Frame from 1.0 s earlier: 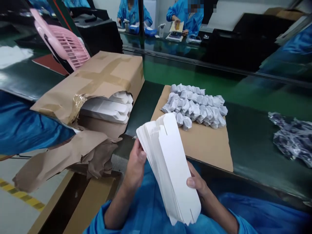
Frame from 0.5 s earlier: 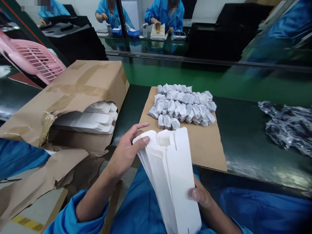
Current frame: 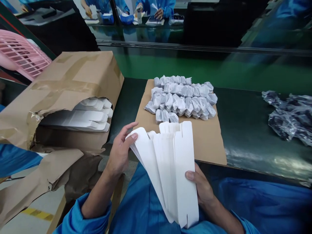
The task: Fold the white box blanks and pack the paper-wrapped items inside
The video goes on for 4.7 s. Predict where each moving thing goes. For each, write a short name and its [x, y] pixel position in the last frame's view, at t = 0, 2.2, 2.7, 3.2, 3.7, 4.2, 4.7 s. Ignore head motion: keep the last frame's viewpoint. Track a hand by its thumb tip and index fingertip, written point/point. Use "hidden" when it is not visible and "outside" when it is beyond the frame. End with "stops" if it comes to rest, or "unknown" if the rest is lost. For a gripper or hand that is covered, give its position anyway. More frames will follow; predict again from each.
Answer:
stack of white box blanks: [168, 170] [135, 98] [122, 95] [120, 92] stops
white folding box: hidden hidden hidden hidden [120, 87] [143, 121] [181, 139]
left hand: [138, 132]/[138, 124] [105, 83]/[98, 77] [130, 123]/[130, 118] [129, 114]/[126, 111] [125, 127]/[129, 125] [128, 113]/[121, 108] [165, 136]/[166, 131]
right hand: [186, 172]/[178, 159] [132, 86]/[132, 89] [118, 83]/[122, 83] [120, 79]/[125, 79] [122, 85]/[126, 85] [159, 132]/[160, 116] [189, 149]/[187, 125]

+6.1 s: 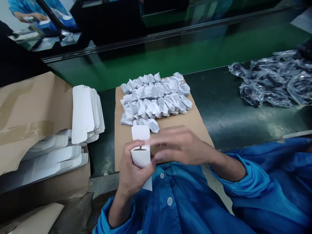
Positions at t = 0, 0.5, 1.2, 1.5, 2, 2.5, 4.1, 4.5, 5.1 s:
white folding box: [142, 158] [147, 152] [128, 148] [134, 148] [130, 151] [133, 153] hidden [202, 117] [202, 117]
white folding box: hidden hidden hidden hidden hidden hidden hidden [71, 111] [146, 148]
paper-wrapped item: [153, 125] [153, 125] [153, 125] [153, 125] [177, 132] [181, 135] hidden hidden hidden
left hand: [154, 154]/[142, 143] [158, 153]/[132, 132] [111, 149]/[97, 143] [146, 158]/[143, 142] [147, 157]/[158, 146] [146, 156]/[158, 155] [110, 129]/[91, 114] [81, 133]/[71, 121] [127, 146]/[130, 146]
right hand: [155, 142]/[145, 133] [144, 145]/[144, 143] [145, 167]/[140, 145] [152, 132]/[155, 124] [185, 129]/[183, 127] [187, 127]/[177, 121] unknown

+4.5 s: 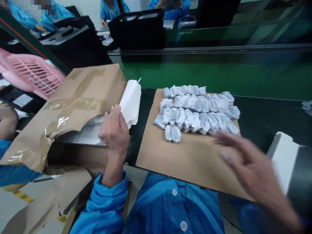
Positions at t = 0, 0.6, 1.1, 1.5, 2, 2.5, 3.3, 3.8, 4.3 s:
white folding box: [129, 101] [179, 159] [190, 146] [181, 161] [184, 168] [193, 168] [190, 179] [194, 184] [172, 161]
left hand: [129, 122]/[125, 109] [161, 149]/[161, 149] [158, 156]/[155, 138] [186, 161]/[168, 136] [182, 168]/[175, 145] [187, 170]/[181, 149] [186, 176]/[183, 149] [188, 186]/[186, 156] [144, 138]/[140, 131]
right hand: [204, 151]/[201, 128] [191, 172]/[188, 149] [204, 161]/[206, 146] [183, 182]/[185, 148] [188, 164]/[180, 151] [187, 156]/[185, 149] [188, 173]/[184, 167] [186, 181]/[175, 174] [183, 143]/[181, 136]

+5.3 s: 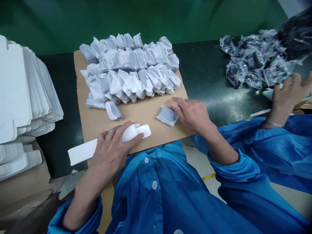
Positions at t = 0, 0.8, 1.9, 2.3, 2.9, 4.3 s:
white folding box: [107, 145] [103, 147] [199, 98] [199, 98] hidden hidden
white folding box: hidden hidden outside [123, 129] [140, 140] [130, 153]
paper-wrapped item: [167, 116] [141, 135] hidden hidden hidden hidden
left hand: [124, 143]/[140, 134] [129, 146]/[141, 145] [26, 118]/[18, 109] unknown
right hand: [172, 109]/[170, 101] [148, 138]/[137, 131] [157, 113]/[149, 95] [136, 135]/[134, 136] [148, 144]/[138, 125] [122, 133]/[125, 127]

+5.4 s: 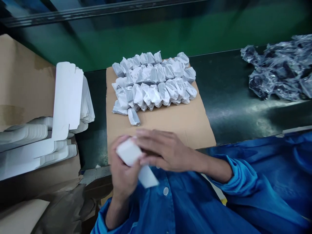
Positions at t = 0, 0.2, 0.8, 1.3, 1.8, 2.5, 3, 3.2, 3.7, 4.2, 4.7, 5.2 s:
white folding box: [136, 161] [122, 150] [126, 143] [124, 145] [120, 147] [119, 146] [123, 142] [123, 143] [163, 133] [242, 101] [242, 101] hidden
white folding box: hidden hidden hidden hidden hidden hidden hidden hidden hidden [65, 93] [149, 150] [153, 147]
paper-wrapped item: [134, 117] [132, 116] [160, 126] [169, 139] [150, 138] [147, 135] hidden hidden hidden hidden hidden hidden
left hand: [138, 151]/[123, 135] [93, 138]/[95, 132] [138, 151]/[143, 136] [143, 146]/[155, 141] [143, 148]/[148, 150] [147, 140]/[152, 136] [138, 142]/[135, 127] [133, 144]/[129, 132] [138, 145]/[132, 133] [80, 119]/[75, 112] [122, 152]/[115, 138] [125, 151]/[124, 148]
right hand: [142, 153]/[137, 137] [133, 125]/[135, 114] [172, 124]/[157, 122] [175, 142]/[170, 130] [162, 138]/[153, 133] [148, 139]/[148, 116] [157, 133]/[155, 118] [155, 141]/[149, 126] unknown

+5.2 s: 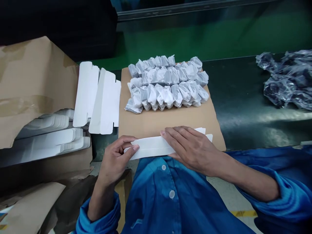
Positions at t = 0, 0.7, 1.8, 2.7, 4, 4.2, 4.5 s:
white folding box: [163, 146] [167, 146] [155, 150] [165, 153] [156, 149] [145, 137] [149, 141]
left hand: [137, 146]/[135, 144] [137, 143]/[139, 142] [163, 152]/[155, 135] [167, 154]/[165, 140] [159, 139]/[141, 121] [131, 128]/[120, 120] [164, 149]/[165, 132]
right hand: [170, 153]/[161, 134] [176, 148]/[167, 136] [172, 112]/[167, 121] [174, 137]/[164, 137] [162, 146]/[153, 131] [165, 147]/[158, 131] [169, 132]/[163, 126]

